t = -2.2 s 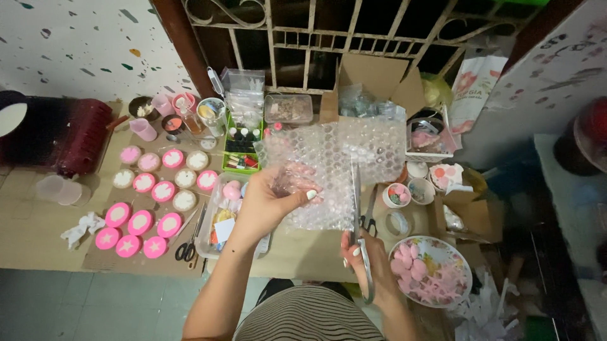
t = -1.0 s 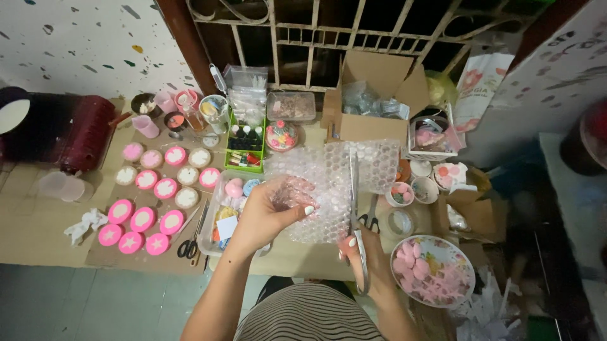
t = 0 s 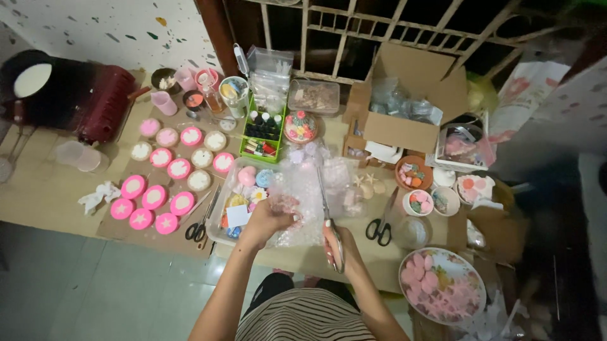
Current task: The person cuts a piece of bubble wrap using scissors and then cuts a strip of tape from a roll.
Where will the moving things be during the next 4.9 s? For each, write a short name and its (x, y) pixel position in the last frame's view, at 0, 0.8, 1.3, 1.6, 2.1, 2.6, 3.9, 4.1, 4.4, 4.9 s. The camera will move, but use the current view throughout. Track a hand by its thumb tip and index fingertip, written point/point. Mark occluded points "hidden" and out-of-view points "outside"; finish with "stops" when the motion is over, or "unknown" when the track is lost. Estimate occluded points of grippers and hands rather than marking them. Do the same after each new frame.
bubble wrap sheet: (302, 203) (290, 209) (281, 206) (268, 177) (330, 154) (346, 163) (353, 179) (351, 182) (358, 192) (352, 217)
large silver scissors: (328, 220) (310, 226) (315, 219) (330, 237) (358, 250) (364, 257) (359, 257) (357, 256) (360, 259) (359, 262)
left hand: (294, 219)/(296, 205) (284, 226)/(286, 220) (273, 221)/(276, 210) (273, 198)/(273, 173) (324, 189)/(329, 156) (334, 197)/(343, 162) (341, 219)/(349, 181) (341, 221)/(352, 181) (342, 235)/(355, 194) (342, 247)/(351, 188)
right hand: (326, 221)/(328, 244) (306, 224)/(314, 243) (313, 219)/(317, 238) (329, 247)/(335, 255) (362, 252)/(347, 260) (353, 279)/(356, 268) (351, 280)/(351, 277) (347, 277)/(348, 282) (349, 280)/(348, 275) (349, 281)/(348, 284)

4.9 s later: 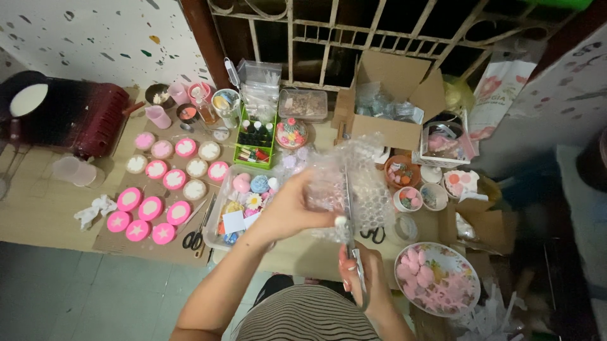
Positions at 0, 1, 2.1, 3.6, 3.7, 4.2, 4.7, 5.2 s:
bubble wrap sheet: (340, 189) (336, 232) (337, 252) (304, 191) (304, 191) hidden hidden hidden
large silver scissors: (351, 242) (360, 258) (363, 270) (390, 212) (389, 213) (373, 217) stops
roll of clear tape: (406, 227) (406, 227) (406, 227) (395, 225) (378, 222) (331, 223) (339, 227) (325, 219)
left hand: (332, 221)/(338, 169) (323, 213)/(350, 201) (327, 238)/(354, 229) (288, 210)/(277, 201) (297, 218)/(294, 212) (339, 243)/(338, 229) (355, 253)/(352, 236) (346, 247)/(339, 233)
right hand: (342, 258)/(342, 264) (355, 278)/(358, 274) (372, 280)/(358, 266) (384, 226)/(394, 226) (383, 225)/(390, 224) (362, 224)/(364, 233) (360, 227)/(370, 231) (361, 226)/(370, 229)

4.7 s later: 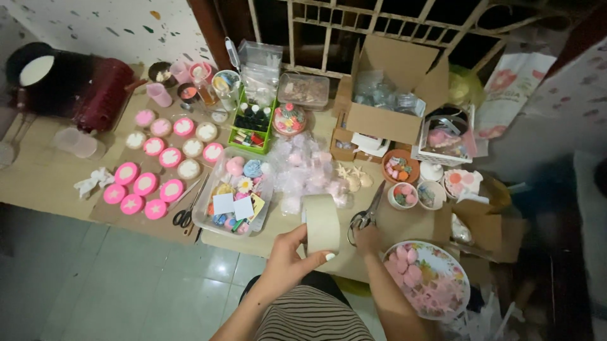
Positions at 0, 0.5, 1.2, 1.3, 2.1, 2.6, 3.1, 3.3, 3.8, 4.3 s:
large silver scissors: (367, 216) (365, 218) (353, 221) stops
roll of clear tape: (321, 224) (303, 218) (302, 233) (297, 236) (183, 332) outside outside outside outside outside
left hand: (327, 254)/(327, 236) (318, 248)/(313, 232) (317, 263)/(306, 251) (313, 268)/(303, 255) outside/(216, 323) outside outside outside outside outside
right hand: (354, 225)/(364, 229) (354, 224)/(364, 228) (336, 236)/(334, 230) (334, 238)/(332, 235) (252, 293)/(244, 296) (176, 326)/(169, 321) (165, 337)/(163, 338) outside outside outside

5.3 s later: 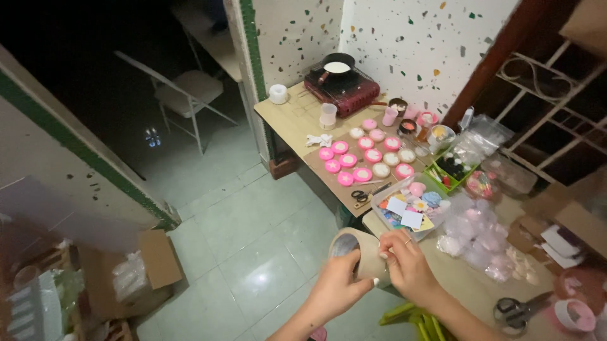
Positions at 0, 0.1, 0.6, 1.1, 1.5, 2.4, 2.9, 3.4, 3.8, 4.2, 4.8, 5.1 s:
large silver scissors: (520, 312) (520, 312) (520, 312) (520, 312) (520, 312) (520, 312) (520, 312) (543, 320) (430, 335) (413, 305) (415, 307) (420, 322)
roll of clear tape: (358, 257) (365, 259) (406, 296) (394, 300) (368, 272) (375, 274) (369, 281) (369, 284) (373, 285) (373, 284) (373, 283) (367, 286)
left hand: (372, 281)/(366, 265) (379, 282)/(371, 270) (417, 304)/(408, 306) (393, 297)/(386, 298) (370, 272)/(364, 275) (378, 272)/(372, 278) (373, 277)/(367, 281) (373, 277)/(366, 279) (378, 277)/(378, 275) (380, 276)/(380, 277) (380, 275)/(381, 276) (376, 281)/(377, 281)
right hand: (385, 254)/(386, 251) (393, 259)/(394, 255) (438, 308)/(438, 301) (432, 299)/(427, 287) (402, 259)/(402, 256) (404, 255)/(405, 252) (452, 272)/(455, 268) (530, 334)/outside outside (409, 319)/(413, 321) (412, 324)/(419, 326) (404, 331)/(412, 330)

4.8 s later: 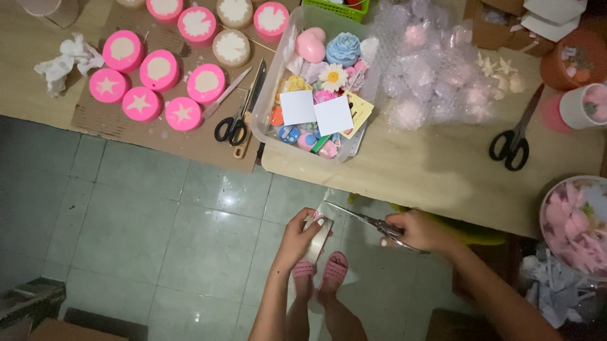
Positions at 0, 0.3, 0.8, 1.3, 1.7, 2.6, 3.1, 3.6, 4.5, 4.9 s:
large silver scissors: (378, 225) (392, 242) (382, 209) (398, 194) (378, 181) (403, 231) (397, 229) (402, 247) (435, 229) (418, 210)
roll of clear tape: (317, 239) (313, 250) (340, 249) (350, 244) (347, 239) (344, 238) (345, 239) (348, 258) (377, 253) (375, 254)
left hand: (320, 221)/(321, 218) (320, 235)/(320, 231) (346, 250)/(338, 220) (357, 235)/(347, 214) (354, 227)/(345, 209) (343, 218)/(344, 218) (345, 220)/(348, 218) (350, 240)/(354, 239) (382, 254)/(370, 222) (381, 247)/(375, 226)
right hand: (384, 246)/(390, 238) (378, 257)/(385, 248) (362, 228)/(371, 224) (374, 204)/(383, 200) (367, 190)/(377, 189) (406, 248)/(409, 239) (400, 246)/(407, 239) (381, 261)/(392, 249) (400, 231)/(413, 232) (398, 214)/(405, 210)

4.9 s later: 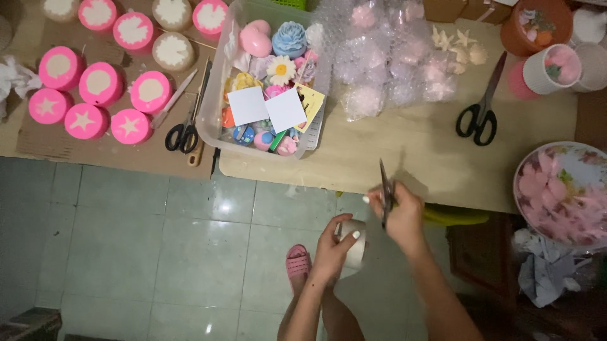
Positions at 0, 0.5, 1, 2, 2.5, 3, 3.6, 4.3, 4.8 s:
large silver scissors: (386, 192) (361, 179) (433, 229) (413, 234) (393, 217) (423, 218) (389, 176) (437, 237) (423, 226)
roll of clear tape: (352, 242) (346, 234) (345, 234) (333, 243) (370, 248) (379, 243) (372, 235) stops
left hand: (358, 234)/(352, 214) (353, 232)/(346, 207) (350, 227)/(349, 214) (342, 236)/(344, 223) (378, 250)/(371, 220) (379, 241)/(362, 212) (377, 230)/(360, 206) (372, 226)/(371, 214) (374, 227)/(373, 216)
right hand: (370, 198)/(376, 194) (368, 183)/(375, 181) (426, 245)/(429, 222) (414, 258)/(419, 244) (386, 231)/(392, 226) (404, 218)/(409, 212) (388, 185)/(400, 182) (439, 256)/(443, 237) (427, 246)/(438, 233)

